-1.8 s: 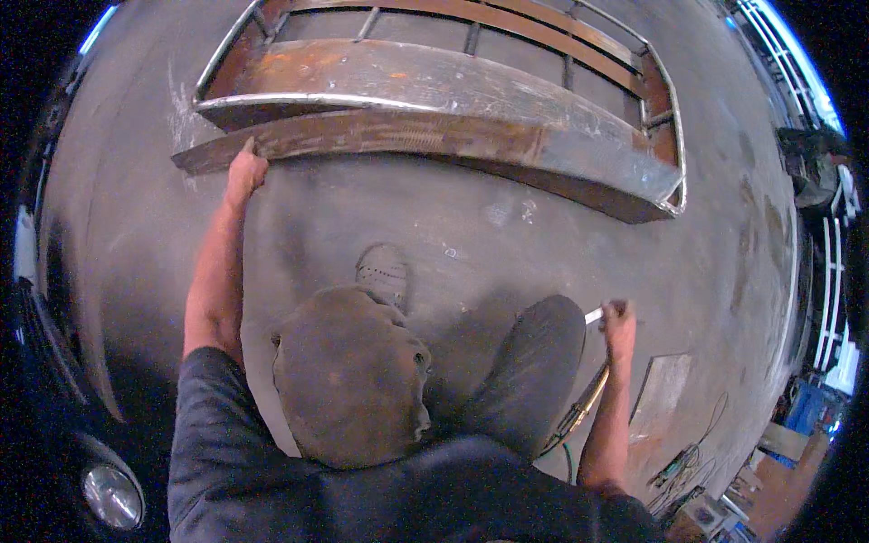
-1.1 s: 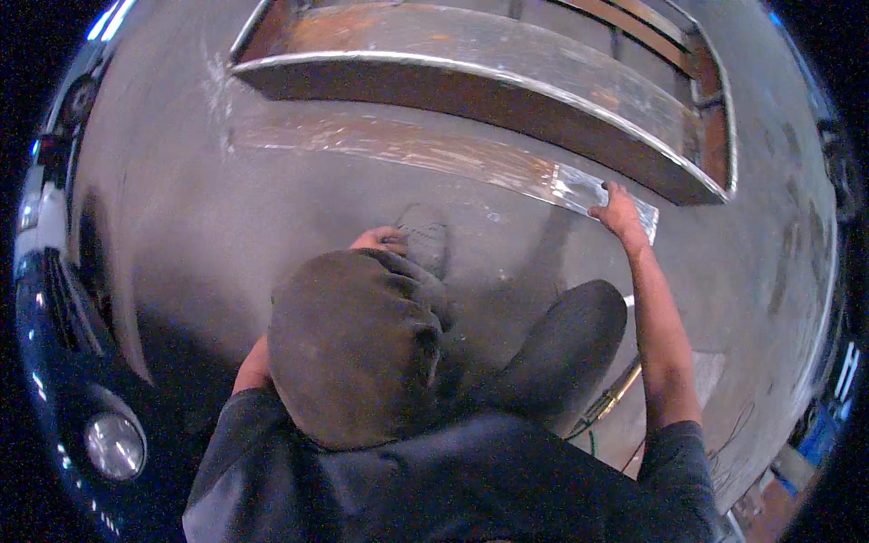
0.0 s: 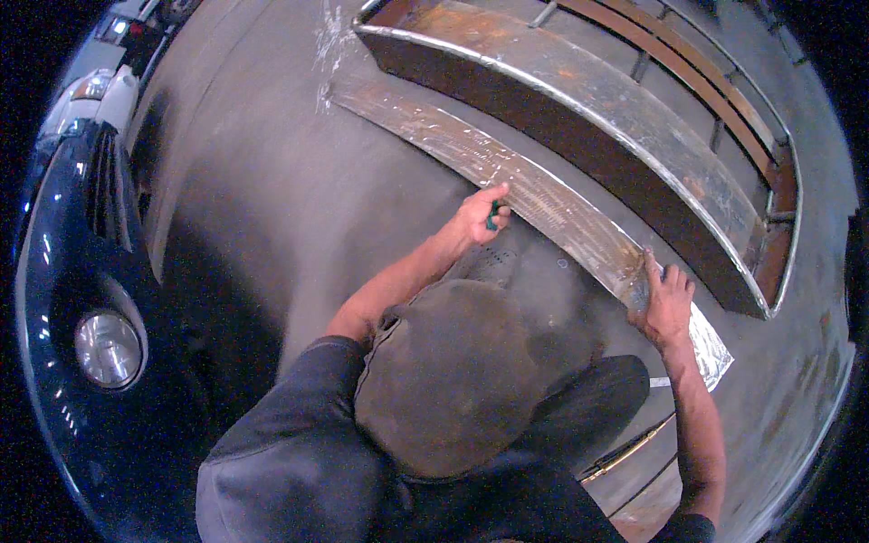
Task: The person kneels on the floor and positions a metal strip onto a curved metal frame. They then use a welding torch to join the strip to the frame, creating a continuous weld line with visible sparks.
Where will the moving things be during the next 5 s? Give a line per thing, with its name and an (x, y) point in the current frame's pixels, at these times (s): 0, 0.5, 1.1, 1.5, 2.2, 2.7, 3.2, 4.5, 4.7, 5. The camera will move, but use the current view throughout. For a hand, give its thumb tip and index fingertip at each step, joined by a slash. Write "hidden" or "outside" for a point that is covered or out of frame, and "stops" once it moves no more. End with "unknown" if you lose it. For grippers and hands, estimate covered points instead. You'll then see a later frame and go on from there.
long metal strip with shiny end: (540, 201) (532, 187) (644, 134) (655, 132) (637, 130) (637, 130) (634, 127) (549, 90) (633, 106) (619, 132)
small green lighter: (493, 214) (477, 227) (547, 86) (525, 79) (549, 191) (615, 226) (653, 250) (541, 185) (630, 181) (686, 270)
left hand: (502, 183)/(506, 192) (495, 196)/(490, 190) (564, 61)/(557, 61) (558, 73)/(551, 77) (600, 211)/(597, 204) (634, 248)/(619, 233) (688, 232)/(680, 236) (564, 170)/(561, 165) (652, 146)/(651, 145) (757, 225)/(747, 188)
right hand: (637, 317)/(651, 251) (640, 330)/(663, 268) (678, 257)/(712, 196) (678, 222)/(703, 183) (573, 427)/(580, 430) (571, 421)/(574, 429) (589, 421)/(585, 426) (565, 424)/(565, 426) (605, 423)/(607, 425) (573, 407)/(578, 407)

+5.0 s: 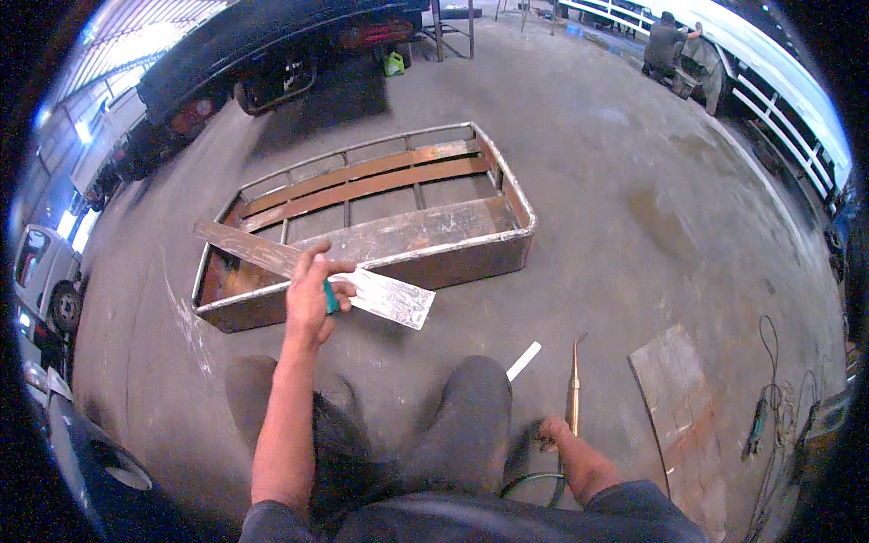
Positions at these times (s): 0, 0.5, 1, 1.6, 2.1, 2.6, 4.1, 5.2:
brass gas torch: (574, 400) (574, 400) (574, 400) (574, 400) (574, 400) (505, 403) (438, 336) (446, 324)
small green lighter: (330, 297) hidden hidden (410, 386) (466, 389) (476, 411) (404, 362) (404, 393)
left hand: (321, 254)/(328, 243) (226, 320)/(232, 310) (305, 365)/(310, 360) (420, 391)/(420, 391) (473, 398)/(473, 392) (479, 418)/(484, 409) (406, 349)/(456, 326) (417, 408)/(437, 389)
right hand: (540, 440)/(544, 436) (547, 446)/(545, 435) (547, 449)/(543, 442) (566, 431)/(573, 432) (560, 495)/(573, 498) (563, 457)/(585, 456) (405, 445)/(426, 407) (428, 411)/(455, 383)

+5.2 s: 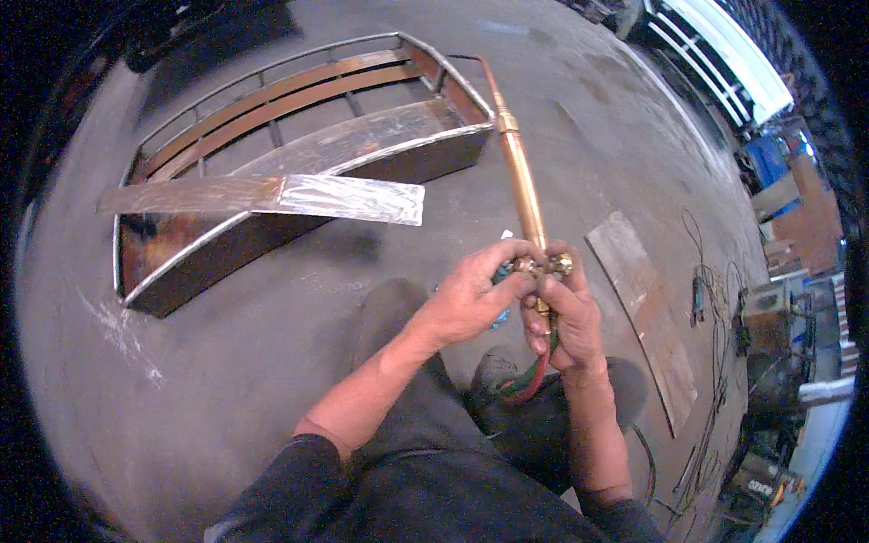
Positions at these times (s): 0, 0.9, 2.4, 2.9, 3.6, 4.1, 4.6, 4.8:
brass gas torch: (524, 193) (475, 216) (566, 181) (557, 197) (554, 182) (548, 206) stops
small green lighter: (501, 273) (341, 153) (536, 256) (535, 266) (531, 256) (525, 274) stops
left hand: (532, 279)/(537, 257) (337, 130)/(328, 125) (560, 271)/(564, 232) (566, 277)/(559, 253) (564, 264)/(557, 246) (558, 281)/(547, 268) (561, 280)/(549, 255) (554, 284)/(554, 254)
right hand: (545, 278)/(547, 248) (518, 307)/(523, 268) (602, 238)/(583, 230) (604, 251)/(580, 245) (598, 248)/(581, 237) (593, 255)/(572, 252) stops

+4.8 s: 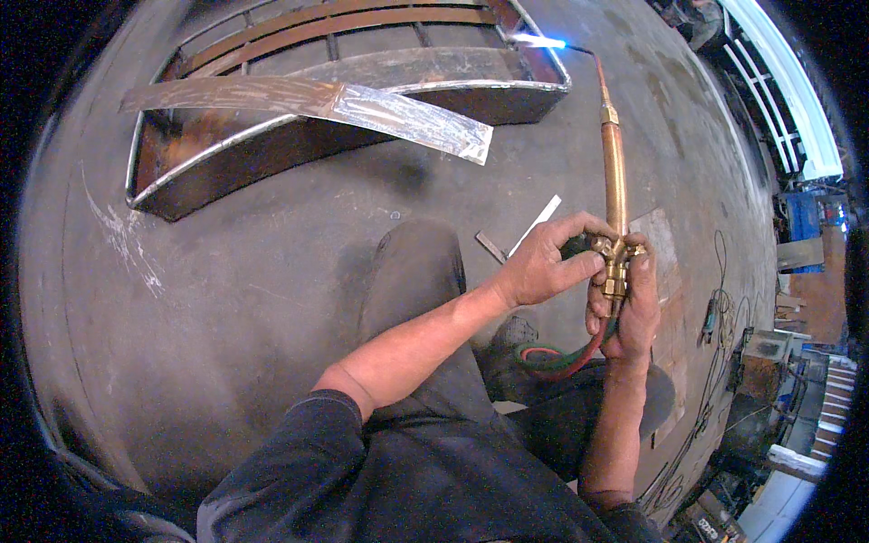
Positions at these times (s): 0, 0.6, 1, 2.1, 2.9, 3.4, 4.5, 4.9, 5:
brass gas torch: (615, 183) (613, 183) (612, 181) (578, 210) (551, 257) stops
small green lighter: (574, 247) (572, 242) (569, 240) (543, 200) hidden hidden hidden hidden hidden
left hand: (602, 267)/(608, 237) (607, 265)/(601, 238) (609, 263)/(595, 241) (574, 202)/(567, 194) (555, 222)/(547, 227) stops
right hand: (647, 251)/(625, 237) (647, 249)/(622, 236) (647, 248)/(622, 235) (587, 292)/(598, 263) (579, 312)/(587, 303) stops

